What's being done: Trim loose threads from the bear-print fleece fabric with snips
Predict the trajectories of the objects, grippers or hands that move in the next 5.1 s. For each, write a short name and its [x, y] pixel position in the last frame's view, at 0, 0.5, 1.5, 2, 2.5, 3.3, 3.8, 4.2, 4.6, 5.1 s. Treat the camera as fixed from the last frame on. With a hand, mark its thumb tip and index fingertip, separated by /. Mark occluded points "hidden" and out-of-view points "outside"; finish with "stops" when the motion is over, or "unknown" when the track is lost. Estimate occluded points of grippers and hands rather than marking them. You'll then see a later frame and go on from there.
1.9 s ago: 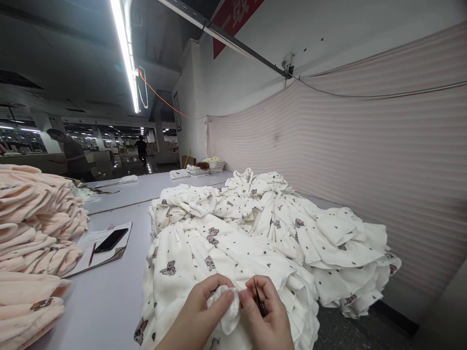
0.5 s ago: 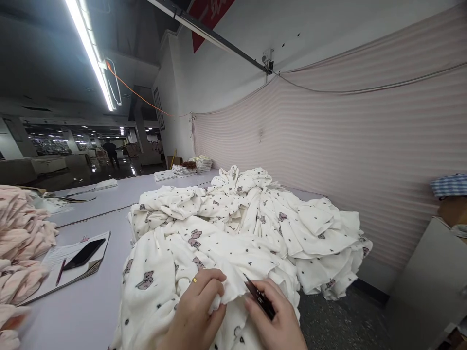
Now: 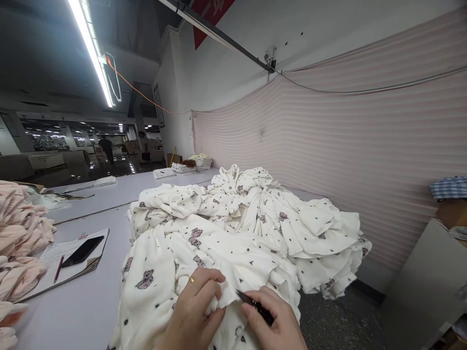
black thread snips: [255, 306] [241, 296] [238, 302] [266, 294] [252, 294] [225, 323] [185, 340] [198, 330] [208, 323] [241, 300]
white bear-print fleece fabric: [201, 287] [199, 282] [190, 285] [197, 285] [193, 282] [171, 293] [153, 299] [149, 297] [165, 291] [185, 289]
left hand: [217, 301]/[217, 307] [222, 286]/[223, 285] [223, 295]/[223, 297] [221, 261]/[221, 248] [194, 279]/[193, 289] [163, 304]/[162, 313] [151, 310]/[162, 311] [151, 308]/[164, 307] [183, 292]/[185, 306] [215, 290]/[216, 300]
right hand: [243, 306]/[239, 295] [231, 290]/[229, 289] [222, 297]/[220, 290] [252, 282]/[254, 279] [234, 286]/[239, 275] [208, 325]/[205, 308] [172, 342]/[172, 318] unknown

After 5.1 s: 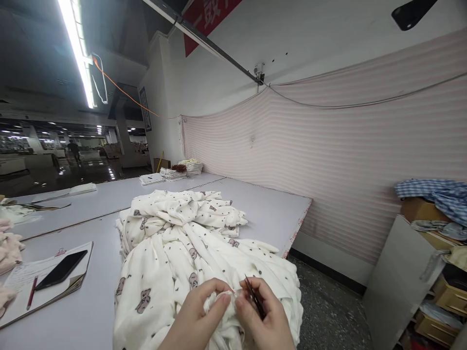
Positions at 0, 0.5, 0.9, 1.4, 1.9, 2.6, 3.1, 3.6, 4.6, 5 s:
black thread snips: [255, 298] [272, 297] [294, 291] [280, 311] [260, 338] [281, 311] [255, 318] hidden [246, 322] [244, 325]
white bear-print fleece fabric: [201, 295] [217, 292] [218, 300] [232, 300] [217, 308] [217, 307] [201, 307] [196, 315] [196, 309] [192, 308]
left hand: [231, 292]/[231, 302] [228, 269]/[229, 269] [249, 292]/[246, 281] [238, 279]/[237, 284] [229, 280]/[226, 282] [218, 287]/[210, 301] [212, 324]/[220, 322] [200, 339]/[211, 346] [213, 306]/[215, 313] [217, 317]/[219, 309]
right hand: [240, 296]/[239, 291] [263, 292]/[257, 287] [284, 283]/[281, 288] unknown

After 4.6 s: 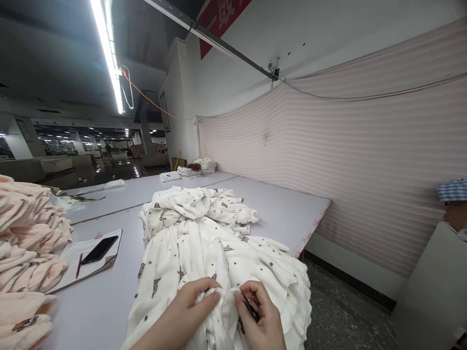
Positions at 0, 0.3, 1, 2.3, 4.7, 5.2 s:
black thread snips: [250, 307] [248, 310] [247, 308] [293, 291] [283, 328] [273, 305]
white bear-print fleece fabric: [204, 290] [201, 288] [201, 282] hidden [211, 284] [213, 281]
left hand: [219, 288]/[222, 296] [223, 299]/[225, 293] [227, 289]/[226, 291] unknown
right hand: [238, 295]/[239, 295] [233, 297]/[228, 302] [232, 304]/[231, 295] [283, 283]/[285, 277] [266, 314]/[265, 305] [258, 295]/[255, 296]

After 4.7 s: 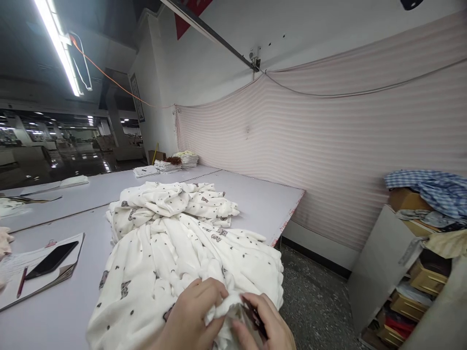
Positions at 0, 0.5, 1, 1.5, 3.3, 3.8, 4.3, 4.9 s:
black thread snips: [255, 318] [246, 297] [246, 295] [247, 296] [285, 303] [284, 302] [269, 302] [274, 281]
white bear-print fleece fabric: [179, 287] [178, 284] [180, 279] [182, 277] [104, 283] [169, 257] stops
white bear-print fleece fabric: hidden hidden hidden hidden [211, 291] [221, 282] [214, 282] [221, 278]
left hand: [217, 305]/[219, 312] [226, 286]/[229, 288] [223, 282]/[227, 283] [225, 288]/[233, 287] [156, 265]/[156, 252] [243, 291]/[246, 286] [237, 293]/[242, 294] [253, 280]/[254, 282]
right hand: [238, 307]/[239, 298] [231, 290]/[229, 290] [233, 294]/[229, 284] [232, 296]/[225, 288] [273, 292]/[269, 289] [275, 299]/[271, 288] [259, 303]/[251, 289] [265, 275]/[265, 278]

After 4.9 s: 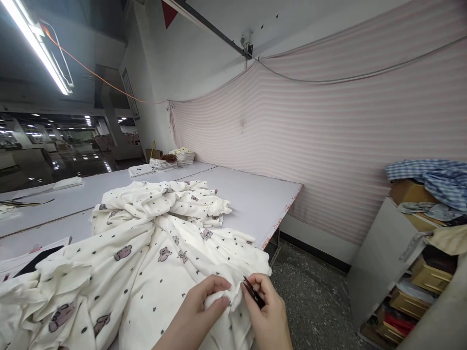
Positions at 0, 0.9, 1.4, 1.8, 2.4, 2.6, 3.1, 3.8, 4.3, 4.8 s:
black thread snips: [254, 293] [250, 305] [275, 301] [281, 301] [267, 304] [265, 312] [258, 316] [256, 302] [244, 302] [250, 298]
left hand: [228, 295]/[230, 296] [234, 288]/[230, 293] [205, 256]/[209, 260] [239, 287]/[249, 294] [216, 298]/[224, 304] [212, 299]/[221, 316] [209, 304]/[215, 322] [215, 299]/[214, 300] [215, 304]/[220, 293] [229, 285]/[227, 293]
right hand: [244, 287]/[245, 289] [238, 301]/[233, 295] [260, 291]/[258, 289] [268, 290]/[265, 291] [255, 294]/[251, 294] [246, 314]/[246, 294] [246, 316]/[238, 302] [243, 295]/[242, 301] [232, 295]/[226, 295] [235, 294]/[239, 296]

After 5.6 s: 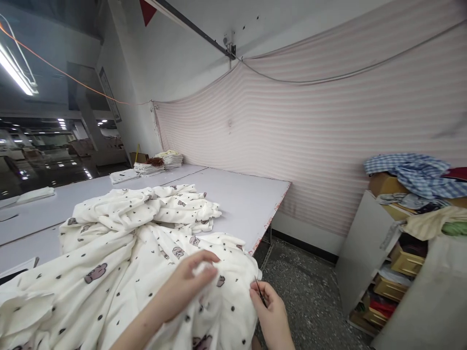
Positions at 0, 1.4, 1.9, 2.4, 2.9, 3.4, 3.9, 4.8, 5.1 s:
black thread snips: [261, 294] [244, 299] [244, 287] [229, 306] [236, 298] [237, 302] [255, 293] [265, 293] [252, 279]
white bear-print fleece fabric: [191, 297] [184, 291] [182, 291] [179, 291] [179, 294] [180, 294] [175, 295] [189, 295] [186, 293]
left hand: [214, 260]/[216, 260] [218, 284]/[218, 288] [214, 278]/[216, 288] [208, 278]/[208, 285] [215, 292]/[215, 302] [219, 290]/[221, 294] [159, 240]/[154, 237] [207, 318]/[200, 321] [210, 292]/[215, 297]
right hand: [250, 287]/[250, 289] [234, 298]/[231, 285] [232, 279]/[229, 295] [221, 300]/[211, 284] [226, 289]/[224, 292] [225, 298]/[221, 292] [246, 291]/[248, 283] [249, 285]/[248, 292] [249, 277]/[249, 276]

